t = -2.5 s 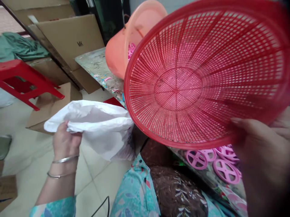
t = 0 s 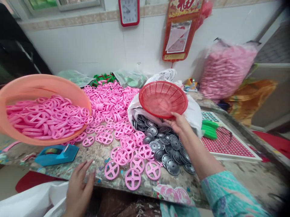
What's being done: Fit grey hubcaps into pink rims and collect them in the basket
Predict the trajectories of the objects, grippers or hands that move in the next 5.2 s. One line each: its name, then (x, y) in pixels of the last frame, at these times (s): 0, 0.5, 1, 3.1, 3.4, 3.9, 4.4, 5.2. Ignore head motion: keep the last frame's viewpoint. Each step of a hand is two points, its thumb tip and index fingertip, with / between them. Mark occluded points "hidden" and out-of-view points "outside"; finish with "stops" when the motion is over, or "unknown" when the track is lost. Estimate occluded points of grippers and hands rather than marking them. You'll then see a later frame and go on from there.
red plastic basket: (163, 100) (163, 99) (162, 93) (156, 92) (155, 94) (157, 102) (155, 99) (157, 99)
white printed bag of hubcaps: (186, 112) (186, 112) (184, 109) (180, 109) (181, 110) (185, 112) (182, 110) (185, 107)
left hand: (94, 171)/(93, 160) (148, 128)/(146, 123) (150, 111)/(150, 111) (151, 106)/(151, 101) (149, 108)/(149, 103) (147, 116)/(148, 110) (146, 114)/(146, 109) (145, 114)/(145, 112)
right hand: (170, 114)/(174, 109) (175, 113)/(176, 110) (176, 104)/(178, 101) (143, 116)/(142, 112) (146, 120)/(145, 117) (156, 110)/(157, 105) (162, 121)/(161, 121) (182, 126)/(177, 122)

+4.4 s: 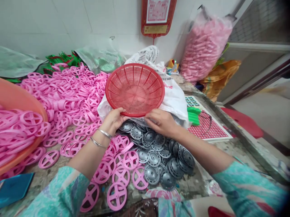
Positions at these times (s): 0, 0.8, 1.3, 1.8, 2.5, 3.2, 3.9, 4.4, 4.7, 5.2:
pink wheel rim: hidden hidden (117, 198) (117, 198) (119, 182) (131, 180) (135, 180) (131, 178) (140, 117) (133, 110)
grey hubcap: hidden hidden hidden hidden (146, 167) (133, 175) (135, 179) (131, 180) (140, 117) (140, 108)
left hand: (126, 111)/(125, 104) (124, 111)/(124, 109) (119, 149)/(119, 137) (117, 212)/(115, 188) (115, 204)/(118, 190) (126, 179)/(127, 176) (135, 185)/(134, 174) (128, 179)/(130, 172) (105, 179)/(104, 165) (110, 176)/(105, 159)
right hand: (146, 119)/(144, 117) (168, 121)/(162, 115) (158, 172)/(162, 143) (161, 174)/(160, 160) (155, 178)/(148, 171) (142, 203)/(134, 181) (136, 183)/(131, 174) (129, 181)/(127, 176) (143, 123)/(142, 116) (148, 141)/(145, 132)

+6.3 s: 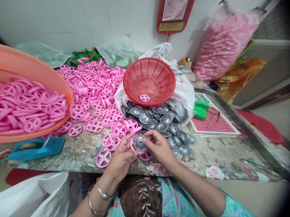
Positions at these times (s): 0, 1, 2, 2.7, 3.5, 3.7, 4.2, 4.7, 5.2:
pink wheel rim: (137, 143) (151, 98) (152, 95) stops
grey hubcap: (140, 143) (151, 97) (156, 91) stops
pink wheel rim: (103, 159) (103, 159) (99, 159) (136, 140) (151, 98) stops
grey hubcap: hidden hidden (153, 123) (137, 140) (150, 97) stops
pink wheel rim: hidden (129, 153) (129, 153) (130, 153) (130, 152) (130, 153) (131, 152) (128, 151) (151, 145)
grey hubcap: hidden hidden hidden hidden hidden (147, 138) (151, 136) (160, 144) (157, 140)
left hand: (141, 152)/(136, 134) (112, 143)/(111, 136) (103, 154)/(98, 151) (134, 137)/(133, 133) (132, 159)/(132, 151) (130, 154)/(130, 145) (129, 154)/(131, 143) (130, 148)/(124, 138) (149, 139)/(147, 134)
right hand: (142, 139)/(143, 138) (152, 105)/(155, 99) (154, 129)/(152, 124) (139, 139)/(137, 131) (148, 127)/(145, 125) (154, 145)/(146, 138) (156, 140)/(149, 138) (161, 145)/(155, 143) (158, 140)/(155, 133)

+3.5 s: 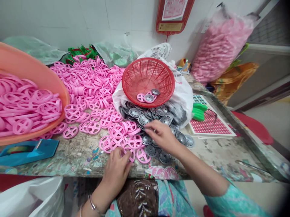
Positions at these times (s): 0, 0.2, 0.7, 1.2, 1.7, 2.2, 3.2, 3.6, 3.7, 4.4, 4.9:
pink wheel rim: (129, 155) (129, 156) (129, 155) (126, 154) (149, 148) (139, 149) (143, 97) (146, 94) stops
grey hubcap: hidden (146, 140) (150, 138) (157, 148) (155, 142) (139, 149) (143, 96) (146, 93) stops
pink wheel rim: hidden hidden hidden hidden hidden hidden (127, 126) (130, 127) (129, 126) (133, 128) (131, 124)
grey hubcap: hidden hidden hidden hidden hidden hidden hidden (143, 120) (143, 119) (135, 123) (131, 124)
left hand: (131, 161)/(131, 153) (128, 157)/(129, 147) (127, 156)/(130, 145) (129, 150)/(122, 140) (148, 142)/(147, 136) (133, 145)/(136, 139) (123, 129)/(126, 126) (129, 127)/(129, 126) (127, 125)/(125, 125) (130, 128)/(127, 122) (131, 128)/(130, 122)
right hand: (148, 129)/(144, 127) (153, 147)/(145, 140) (155, 142)/(148, 140) (161, 148)/(155, 146) (159, 142)/(155, 135) (142, 150)/(141, 139) (147, 101)/(150, 95) (146, 125)/(140, 117) (145, 123)/(140, 117) (137, 120)/(138, 126) (136, 123)/(129, 119)

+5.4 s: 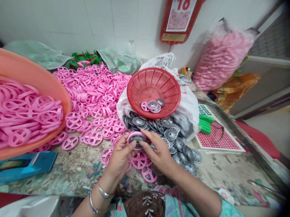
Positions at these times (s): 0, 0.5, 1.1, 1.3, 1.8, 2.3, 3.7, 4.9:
pink wheel rim: (136, 141) (140, 136) (151, 112) (151, 112) (151, 112) (151, 112) (151, 112) (154, 105)
grey hubcap: (136, 142) (140, 135) hidden hidden hidden hidden hidden (153, 103)
pink wheel rim: hidden hidden (134, 138) (134, 138) (137, 142) (141, 146) (141, 150) (142, 154)
grey hubcap: hidden hidden hidden (150, 144) (154, 138) (148, 147) (141, 150) (142, 154)
left hand: (136, 142)/(134, 136) (136, 141)/(133, 133) (132, 144)/(130, 140) (130, 141)/(129, 142) (133, 142)/(129, 141) (136, 144)/(138, 146) (141, 151)/(139, 144) (142, 152)/(142, 148)
right hand: (143, 143)/(139, 130) (144, 133)/(142, 128) (155, 155)/(150, 146) (156, 151)/(153, 151) (157, 136)/(158, 139) (152, 144)/(152, 147) (148, 138)/(145, 138) (158, 99)/(155, 101)

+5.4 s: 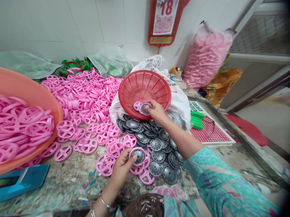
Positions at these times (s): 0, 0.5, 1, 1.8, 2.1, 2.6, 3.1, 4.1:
pink wheel rim: (146, 109) (144, 113) (135, 140) (142, 139) (138, 145) (136, 149) (145, 109) (144, 109)
grey hubcap: (146, 108) (144, 113) (135, 139) (142, 140) (138, 145) (136, 149) (145, 109) (144, 108)
pink wheel rim: (137, 156) (136, 155) (136, 152) (132, 150) (133, 147) (133, 149) (144, 110) (150, 108)
grey hubcap: (137, 156) (136, 155) (136, 154) (132, 150) (133, 147) hidden hidden hidden
left hand: (138, 155)/(138, 150) (136, 154)/(136, 150) (134, 153)/(136, 148) (130, 150)/(127, 148) (129, 147)/(128, 144) (130, 148)/(130, 144) (132, 150)/(134, 146) (149, 160)/(150, 157)
right hand: (145, 108)/(145, 104) (144, 110)/(144, 106) (136, 139)/(135, 130) (144, 134)/(147, 133) (140, 139)/(142, 137) (136, 144)/(137, 139) (146, 106)/(145, 103) (202, 118)/(203, 113)

